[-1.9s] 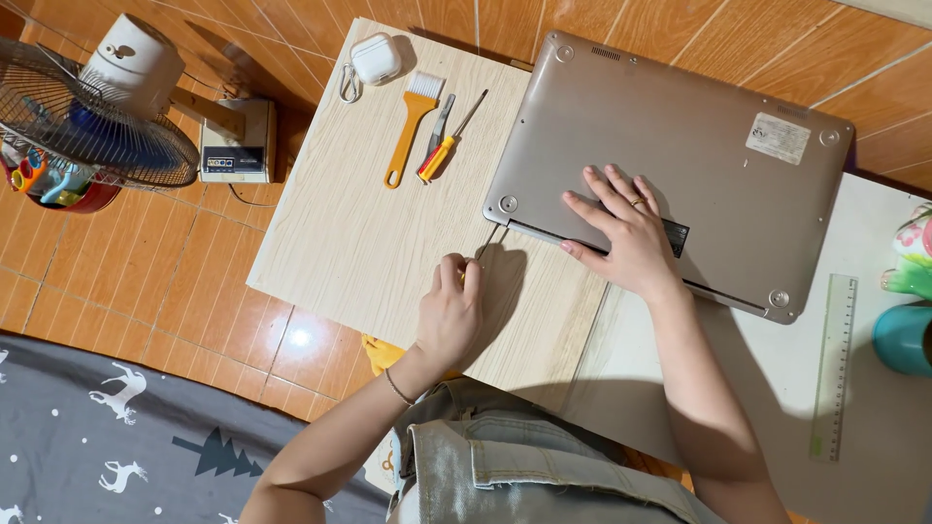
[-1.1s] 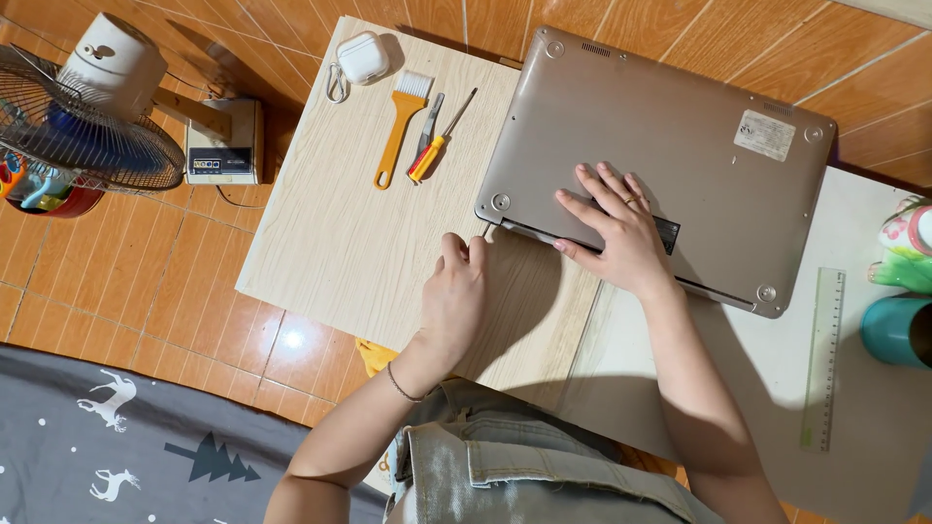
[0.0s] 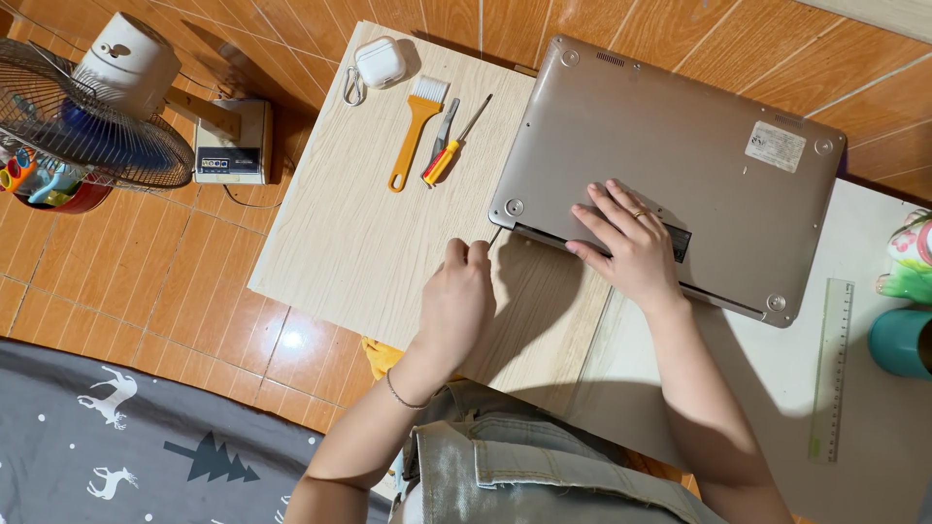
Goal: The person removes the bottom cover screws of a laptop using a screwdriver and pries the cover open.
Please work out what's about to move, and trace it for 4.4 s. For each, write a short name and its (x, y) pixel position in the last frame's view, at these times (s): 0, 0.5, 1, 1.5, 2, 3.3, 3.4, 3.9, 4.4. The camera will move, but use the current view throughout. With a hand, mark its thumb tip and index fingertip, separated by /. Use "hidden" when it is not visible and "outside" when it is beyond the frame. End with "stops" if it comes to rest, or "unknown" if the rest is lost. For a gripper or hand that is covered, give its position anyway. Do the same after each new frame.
silver laptop: (668, 179) (668, 179) (667, 193) (633, 238) (624, 242) stops
yellow-handled screwdriver: (484, 252) (448, 231) (498, 233) (508, 364) (453, 351) (452, 353) (454, 349) (463, 336) (447, 329)
left hand: (477, 275)/(479, 254) (461, 235)/(457, 236) (500, 240)/(493, 218) (500, 371)/(505, 338) (448, 358)/(444, 347) (455, 359)/(451, 355) (455, 358)/(451, 352) (467, 341)/(461, 334) (444, 336)/(443, 329)
right hand: (569, 243)/(578, 211) (617, 279)/(650, 235) (733, 300)/(803, 285) (717, 266)/(774, 239) (515, 380)/(516, 330) (599, 295)/(600, 267) (596, 295)/(599, 268) (588, 301)/(588, 271) (505, 388)/(491, 351)

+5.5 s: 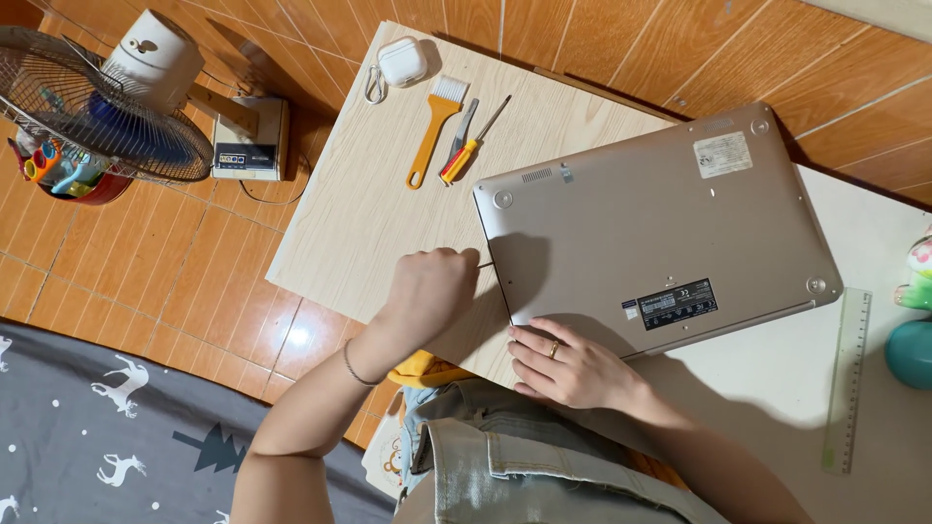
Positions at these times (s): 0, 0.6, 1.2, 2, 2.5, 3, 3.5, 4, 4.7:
silver laptop: (655, 239) (684, 253) (655, 274) (650, 236) stops
yellow-handled screwdriver: (475, 268) (519, 151) (508, 233) (488, 266) (473, 278) (477, 276) (479, 285) (488, 294) (493, 318)
left hand: (466, 266)/(462, 271) (520, 159)/(509, 167) (506, 234)/(499, 230) (486, 285)/(493, 266) (452, 289)/(469, 273) (463, 289)/(479, 272) (466, 298)/(479, 282) (482, 306)/(491, 291) (490, 331)/(497, 308)
right hand: (516, 384)/(523, 361) (610, 404)/(626, 381) (682, 397)/(707, 352) (714, 329)/(749, 288) (705, 343)/(743, 301) (710, 349)/(742, 304) (712, 349)/(738, 302) (719, 353)/(741, 303) (707, 351)/(735, 304)

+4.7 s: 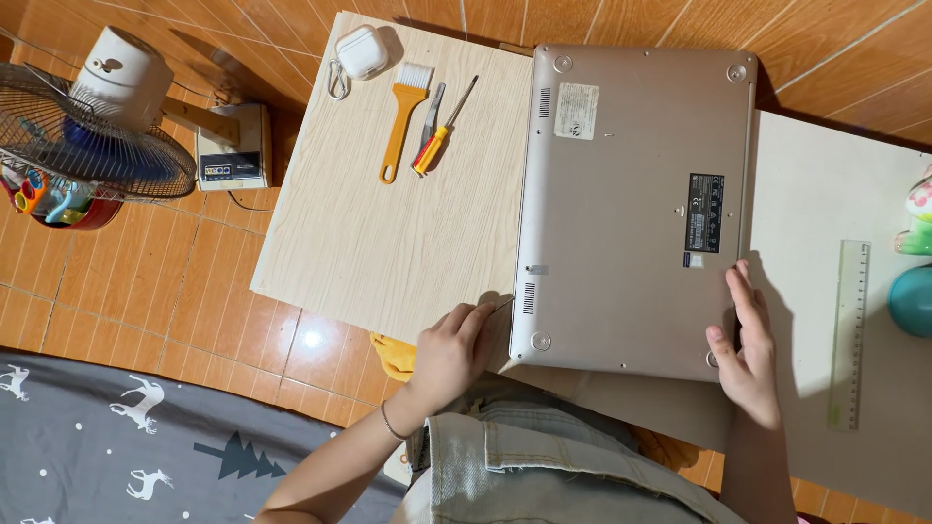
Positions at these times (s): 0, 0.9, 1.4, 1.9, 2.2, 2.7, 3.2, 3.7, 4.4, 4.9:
yellow-handled screwdriver: (486, 314) (467, 305) (467, 309) (465, 271) (480, 231) (485, 221) (499, 202) (479, 208) (490, 210) (513, 187)
left hand: (484, 328)/(489, 304) (459, 322)/(470, 299) (460, 320)/(472, 305) (457, 291)/(472, 264) (472, 246)/(481, 226) (473, 237)/(488, 214) (487, 220)/(489, 216) (470, 225)/(476, 203) (493, 206)/(495, 212) (522, 195)/(530, 163)
right hand: (707, 323)/(731, 272) (722, 323)/(735, 271) (743, 327)/(745, 268) (662, 320)/(703, 257) (760, 241)/(765, 216) (740, 211)/(757, 183) (717, 218)/(753, 178) (717, 219)/(749, 179) (723, 217)/(753, 183) (725, 219)/(753, 184)

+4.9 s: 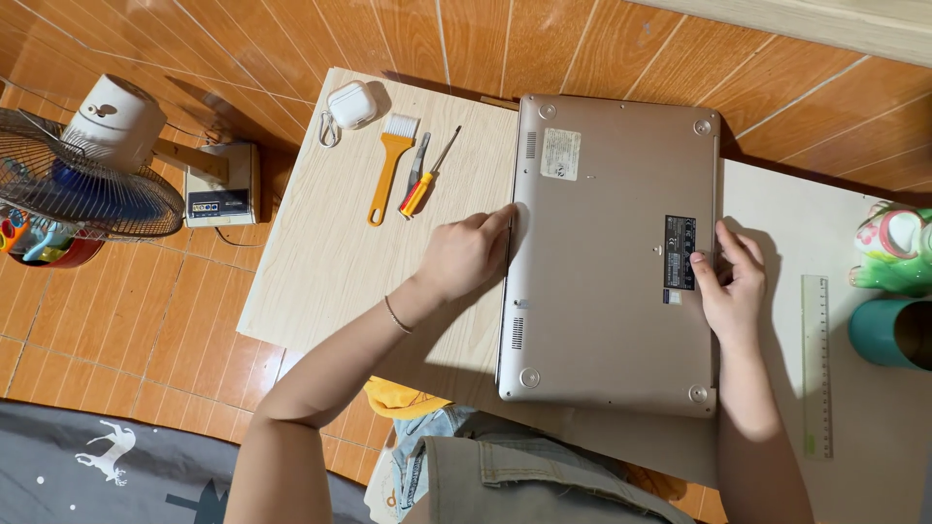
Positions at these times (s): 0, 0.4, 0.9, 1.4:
yellow-handled screwdriver: (495, 227) (474, 239) (540, 97) (532, 108)
left hand: (503, 235)/(511, 205) (465, 247)/(469, 235) (533, 109)/(534, 99) (527, 119)/(523, 115)
right hand: (694, 257)/(718, 225) (695, 257)/(719, 226) (682, 434)/(684, 413) (681, 442)/(660, 408)

